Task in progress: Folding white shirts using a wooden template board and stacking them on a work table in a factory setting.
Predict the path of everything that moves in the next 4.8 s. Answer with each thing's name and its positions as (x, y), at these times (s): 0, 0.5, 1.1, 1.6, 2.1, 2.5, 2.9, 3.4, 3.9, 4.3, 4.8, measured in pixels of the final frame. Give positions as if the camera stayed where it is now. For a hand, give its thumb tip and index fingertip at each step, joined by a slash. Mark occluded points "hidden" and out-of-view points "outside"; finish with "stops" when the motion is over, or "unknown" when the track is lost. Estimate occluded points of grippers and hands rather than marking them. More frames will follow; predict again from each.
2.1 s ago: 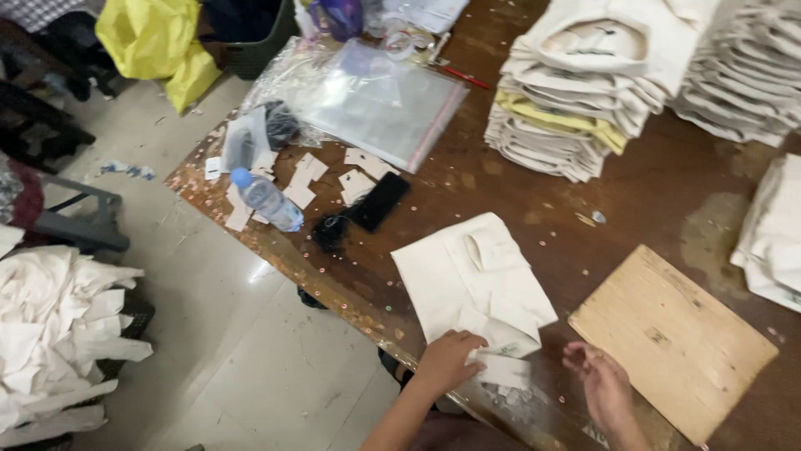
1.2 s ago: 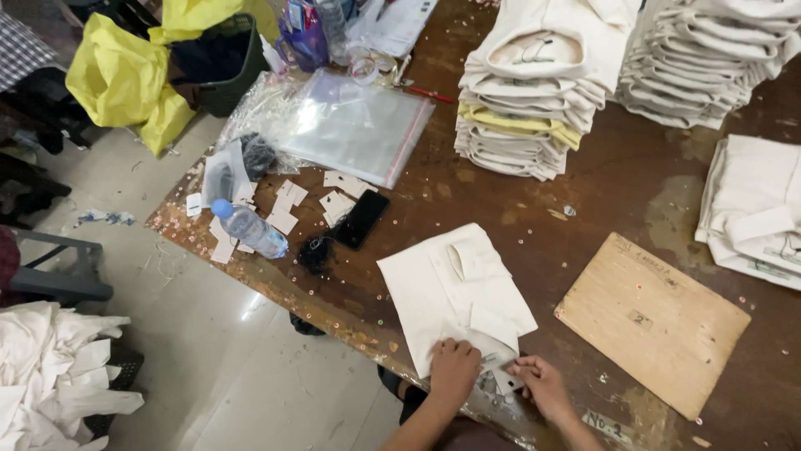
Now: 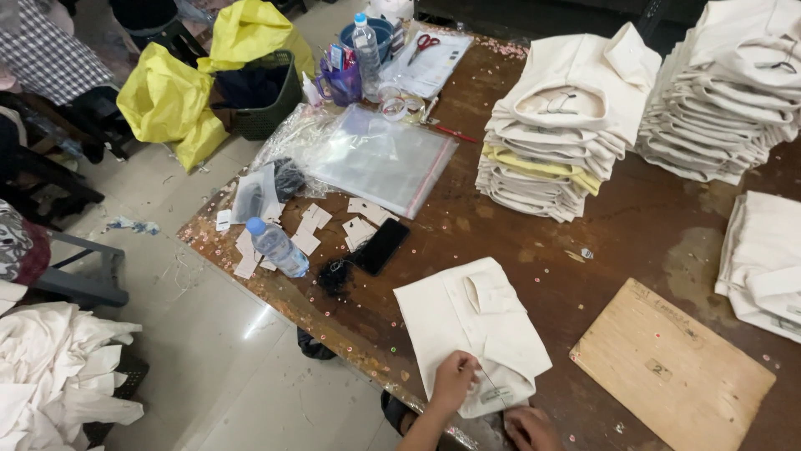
white collared shirt: (471, 333) (471, 330) (473, 330) (471, 330) (470, 330) (471, 332) (472, 330) (472, 331) (470, 327) (471, 325) (471, 293)
paper hang tag with black string: hidden hidden (509, 430) (502, 429) (501, 427) (503, 429) (501, 425) (503, 428) (489, 386) (483, 387) (467, 327)
left hand: (471, 361)/(478, 365) (486, 373)/(487, 365) (498, 399)/(508, 377) (497, 393)/(504, 373) (496, 389)/(506, 372) (500, 392)/(509, 374) (506, 391)/(508, 380) (474, 396)/(479, 369) (476, 392)/(480, 374) (473, 434)/(475, 406) (463, 378)/(464, 344)
right hand: (509, 426)/(506, 416) (519, 418)/(514, 413) (516, 411)/(514, 407) (510, 397)/(507, 395) (504, 398)/(500, 394) (508, 400)/(503, 397) (512, 394)/(505, 395) (505, 424)/(500, 394) (494, 379)/(493, 373) (506, 385)/(499, 379) (506, 393)/(503, 383)

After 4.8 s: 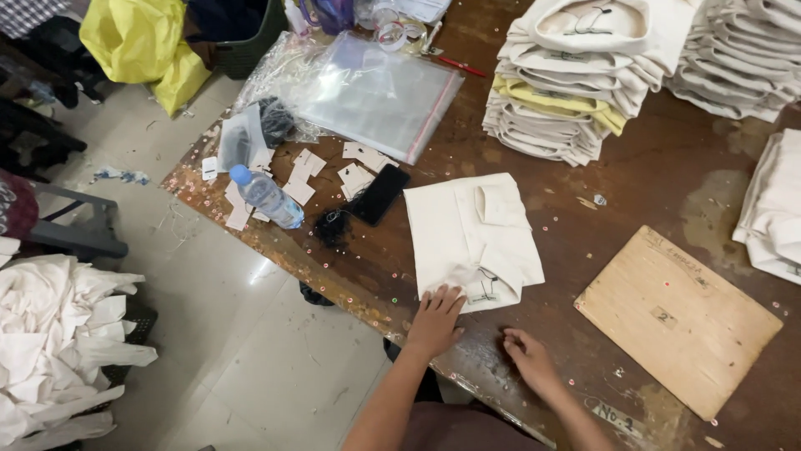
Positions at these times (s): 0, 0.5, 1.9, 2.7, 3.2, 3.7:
white collared shirt: (473, 242) (460, 274) outside outside stops
paper hang tag with black string: (468, 278) hidden outside outside stops
left hand: (463, 328)/(465, 295) (447, 339)/(441, 320) outside (460, 261)/(458, 240) outside/(394, 429) outside
right hand: (507, 343)/(503, 332) (517, 294)/(532, 283) outside (528, 263)/(541, 249) (458, 383)/(452, 356) outside

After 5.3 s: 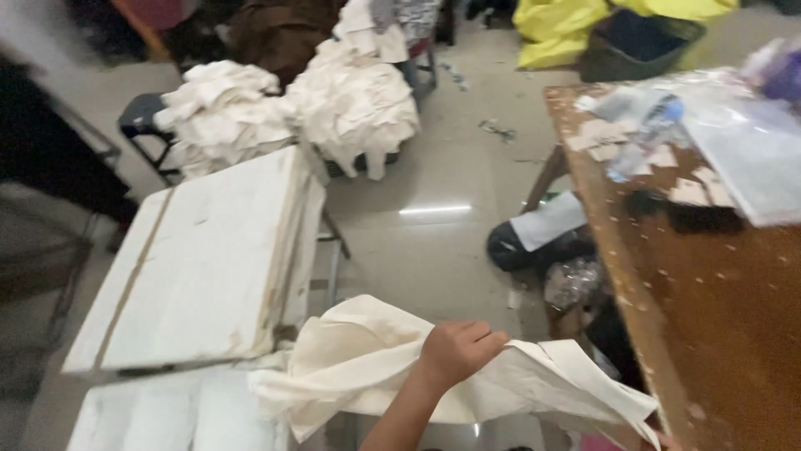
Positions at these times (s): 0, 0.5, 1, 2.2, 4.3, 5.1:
white collared shirt: (432, 370) outside outside (708, 436) (788, 439) (784, 448)
left hand: (506, 335)/(495, 341) outside outside/(788, 404) outside (768, 331)/(780, 332) (721, 320)/(732, 317)

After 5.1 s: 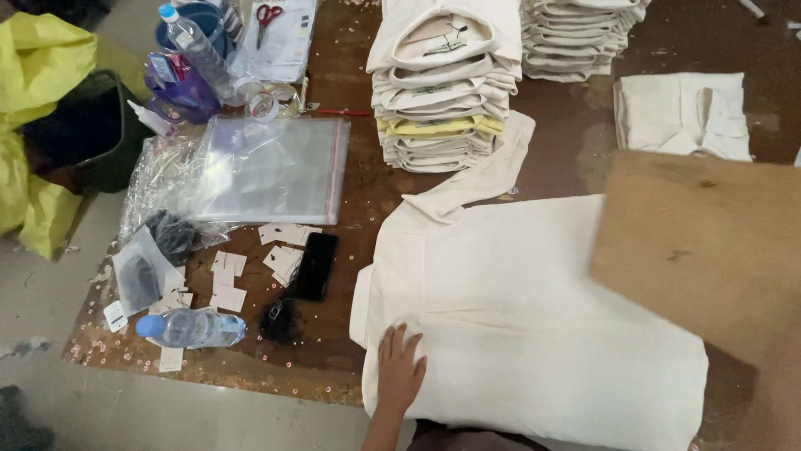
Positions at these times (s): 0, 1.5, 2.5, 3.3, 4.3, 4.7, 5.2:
white collared shirt: (526, 313) (526, 313) (556, 326) (543, 296) (549, 295) (552, 289) (538, 288)
wooden template board: (701, 251) (407, 300) stops
left hand: (422, 355)/(420, 336) (325, 360)/(320, 353) (407, 363)/(379, 332) (483, 403)/(483, 363) (408, 383)/(401, 389) (435, 354)/(439, 341) (428, 348)/(424, 321)
right hand: (734, 300)/(742, 300) (566, 419)/(577, 421) (659, 428)/(678, 426) (514, 398)/(533, 368) (523, 395)/(544, 349) (509, 255)/(508, 250) (634, 328)/(623, 324)

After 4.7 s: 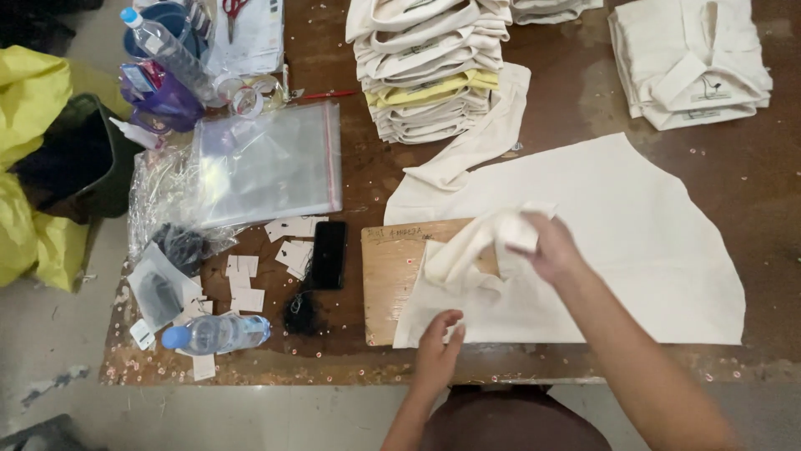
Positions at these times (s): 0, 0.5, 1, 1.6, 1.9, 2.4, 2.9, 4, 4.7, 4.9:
white collared shirt: (569, 244) (555, 248) (560, 252) (542, 255) (557, 280) (553, 281) (558, 281) hidden (551, 282) (556, 289)
left hand: (460, 327)/(462, 314) (452, 323)/(443, 297) (447, 239)/(431, 222) (430, 183)/(422, 183) (424, 253)/(420, 243) (413, 270)/(410, 277) (417, 276)/(420, 276) (433, 281)/(449, 272) (428, 309)/(425, 284) (448, 302)/(439, 278)
right hand: (522, 216)/(519, 211) (662, 270)/(649, 268) (645, 235)/(651, 224) (596, 152)/(592, 142) (658, 261)/(654, 250) (680, 290)/(673, 280) (609, 205)/(620, 202) unknown

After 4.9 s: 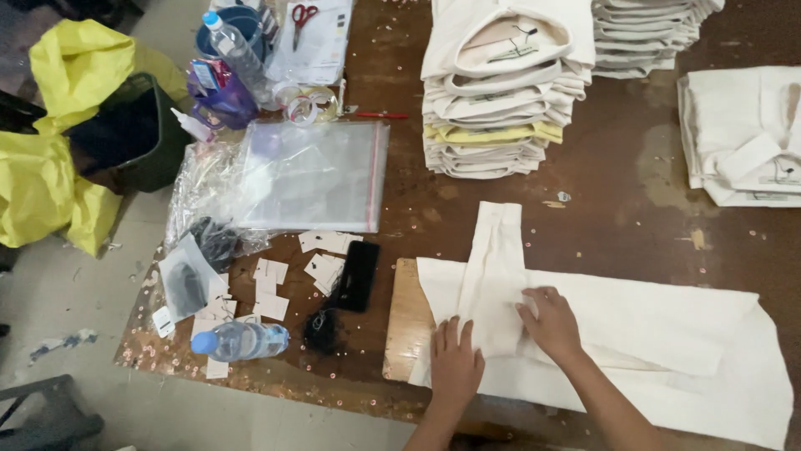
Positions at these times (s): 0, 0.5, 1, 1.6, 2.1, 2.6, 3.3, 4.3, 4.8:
white collared shirt: (588, 351) (609, 344) (603, 344) (598, 349) (571, 345) (567, 346) (525, 344) (435, 313) (445, 312)
wooden template board: (407, 319) (407, 319) (407, 319) (407, 319) (407, 319) (407, 319) (407, 319) (420, 289) (529, 329)
left hand: (480, 351)/(473, 322) (556, 347)/(544, 324) (731, 386)/(738, 357) outside/(768, 405) (676, 421)/(663, 406) (666, 432)/(655, 419) (588, 406)/(575, 394) (395, 365)/(393, 380) (435, 388)/(437, 382)
right hand: (521, 306)/(525, 292) (684, 319)/(686, 291) (755, 332)/(751, 310) (740, 328)/(748, 319) (690, 332)/(669, 315) (724, 381)/(701, 366) (569, 335)/(587, 340) (469, 262)/(464, 250) (463, 289)/(455, 281)

